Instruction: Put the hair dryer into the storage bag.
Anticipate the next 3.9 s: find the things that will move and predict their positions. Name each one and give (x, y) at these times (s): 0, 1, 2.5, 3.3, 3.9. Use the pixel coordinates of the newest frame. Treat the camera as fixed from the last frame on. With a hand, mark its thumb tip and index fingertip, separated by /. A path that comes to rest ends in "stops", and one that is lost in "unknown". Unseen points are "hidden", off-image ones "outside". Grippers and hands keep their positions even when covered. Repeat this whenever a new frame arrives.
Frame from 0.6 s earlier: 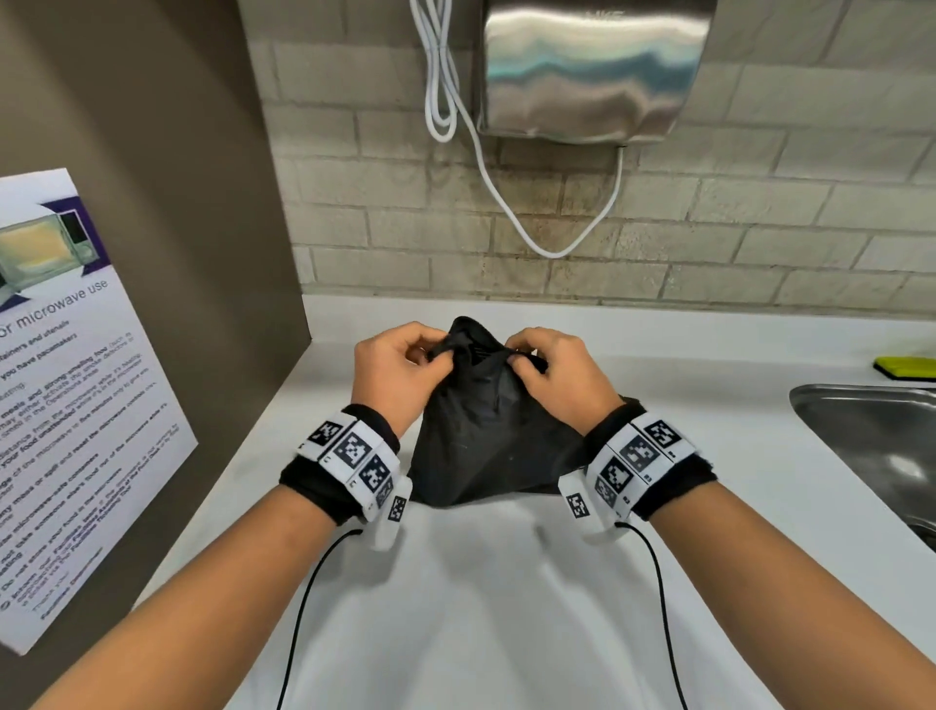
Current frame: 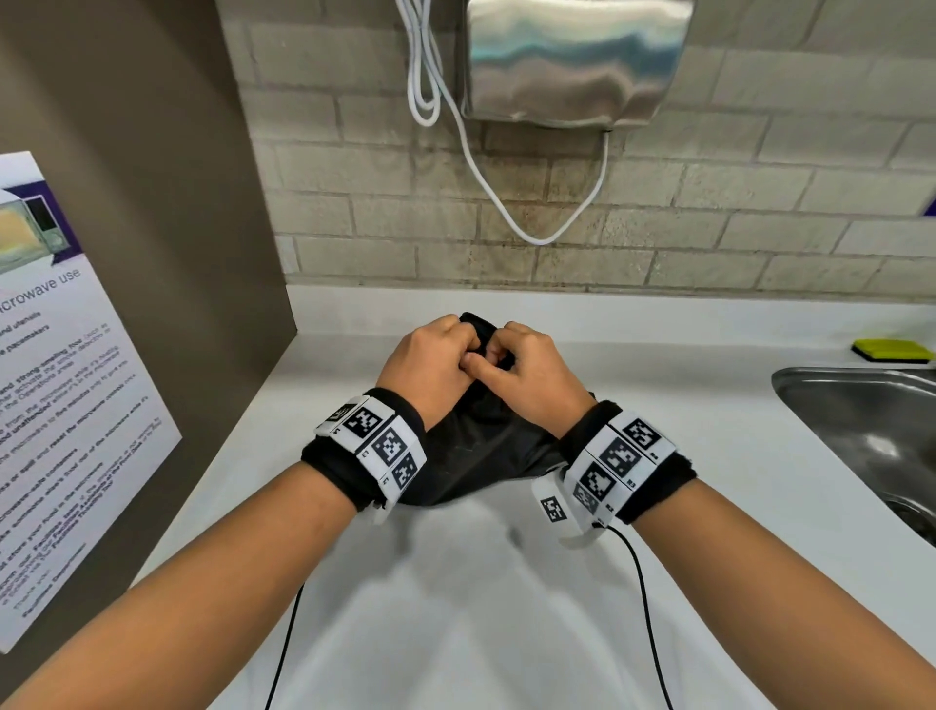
black fabric storage bag: (480, 432) (501, 412) (500, 387) (508, 393) (510, 372)
left hand: (467, 354)/(469, 347) (394, 336)/(407, 328) (430, 325)/(434, 298) (463, 395)/(469, 337) (467, 376)/(469, 321)
right hand: (462, 357)/(487, 369) (661, 368)/(665, 380) (594, 330)/(574, 326) (577, 376)/(559, 364) (573, 350)/(575, 334)

